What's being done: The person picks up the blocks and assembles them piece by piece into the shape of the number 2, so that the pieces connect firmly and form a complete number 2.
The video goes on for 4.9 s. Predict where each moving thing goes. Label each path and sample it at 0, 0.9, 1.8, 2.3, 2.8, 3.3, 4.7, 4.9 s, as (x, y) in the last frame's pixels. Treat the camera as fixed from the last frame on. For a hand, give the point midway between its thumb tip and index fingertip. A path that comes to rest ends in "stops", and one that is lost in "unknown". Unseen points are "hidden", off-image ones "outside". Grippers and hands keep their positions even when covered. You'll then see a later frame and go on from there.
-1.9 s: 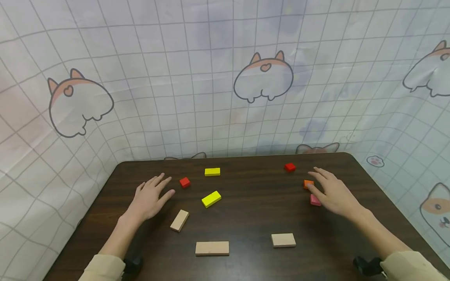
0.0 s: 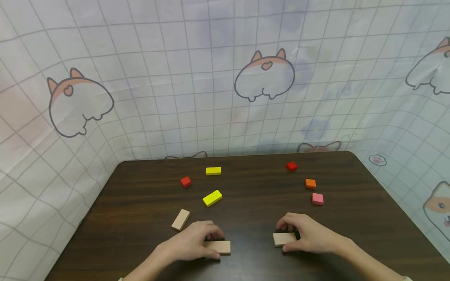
short plain wooden block: (285, 240) (276, 231) (255, 230) stops
long plain wooden block: (214, 247) (214, 247) (215, 247) (215, 247) (215, 247) (215, 248) (229, 228) (229, 229)
left hand: (222, 243) (220, 246) (221, 244) (221, 246) (220, 246) (220, 246) (231, 228) (233, 229)
right hand: (276, 235) (267, 229) (249, 228) stops

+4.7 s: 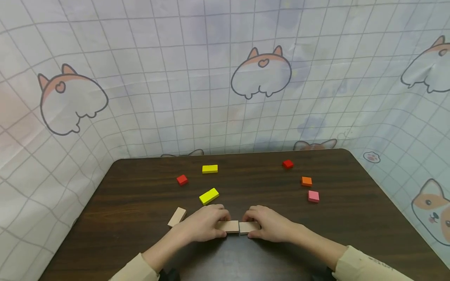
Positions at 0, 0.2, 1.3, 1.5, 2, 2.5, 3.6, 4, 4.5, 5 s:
short plain wooden block: (176, 217) (176, 217) (176, 217) (176, 217) (176, 217) (176, 217) (177, 216) (178, 214) (192, 208) (208, 207)
left hand: (227, 226) (229, 227) (222, 221) (215, 217) (198, 211) (185, 209) (180, 215) (180, 213) (194, 205) (210, 204)

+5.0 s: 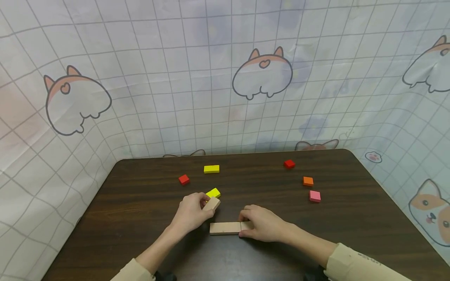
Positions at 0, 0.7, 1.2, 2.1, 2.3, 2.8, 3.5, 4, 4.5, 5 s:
short plain wooden block: (210, 206) (225, 206) (226, 211) stops
left hand: (212, 203) (225, 204) (228, 211) (225, 211) (225, 212) (222, 210) (222, 223) (225, 228) stops
right hand: (238, 226) (239, 226) (239, 227) (238, 226) (238, 226) (238, 226) (239, 227) (238, 226) (238, 226) (236, 213)

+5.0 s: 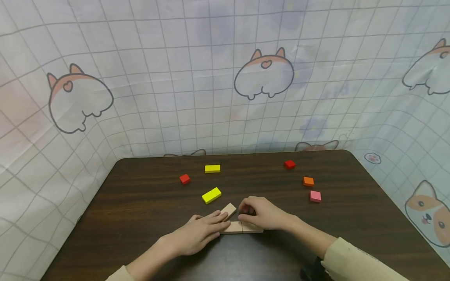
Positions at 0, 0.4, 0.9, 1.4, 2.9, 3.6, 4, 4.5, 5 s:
yellow rectangular block: (212, 195) (212, 195) (212, 195) (212, 195) (217, 193) (227, 191) (231, 190) (236, 192) (239, 196)
right hand: (237, 213) (233, 200) (228, 195) (221, 188) (219, 190) (229, 187) (234, 185) (239, 187) (242, 192)

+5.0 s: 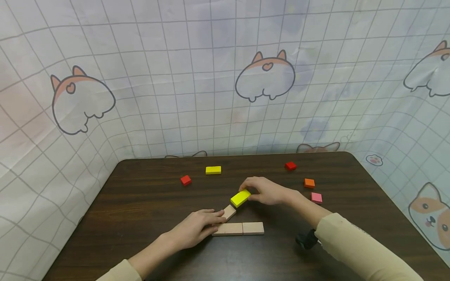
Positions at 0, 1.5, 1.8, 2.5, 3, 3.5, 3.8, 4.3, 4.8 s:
small pink square block: (316, 197) (316, 197) (316, 197) (316, 197) (316, 197) (316, 198) (316, 198) (308, 194) (289, 188)
right hand: (243, 193) (244, 197) (255, 192) (289, 190) (307, 191) (311, 197) (311, 196) (304, 192) (286, 187)

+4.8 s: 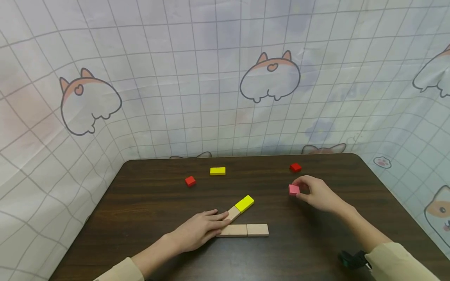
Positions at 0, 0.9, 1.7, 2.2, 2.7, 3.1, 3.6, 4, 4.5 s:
small pink square block: (294, 190) (268, 189) (255, 190) stops
right hand: (291, 188) (266, 188) (253, 189) (251, 191) (252, 191) (252, 192) (252, 193) (255, 192) (276, 186)

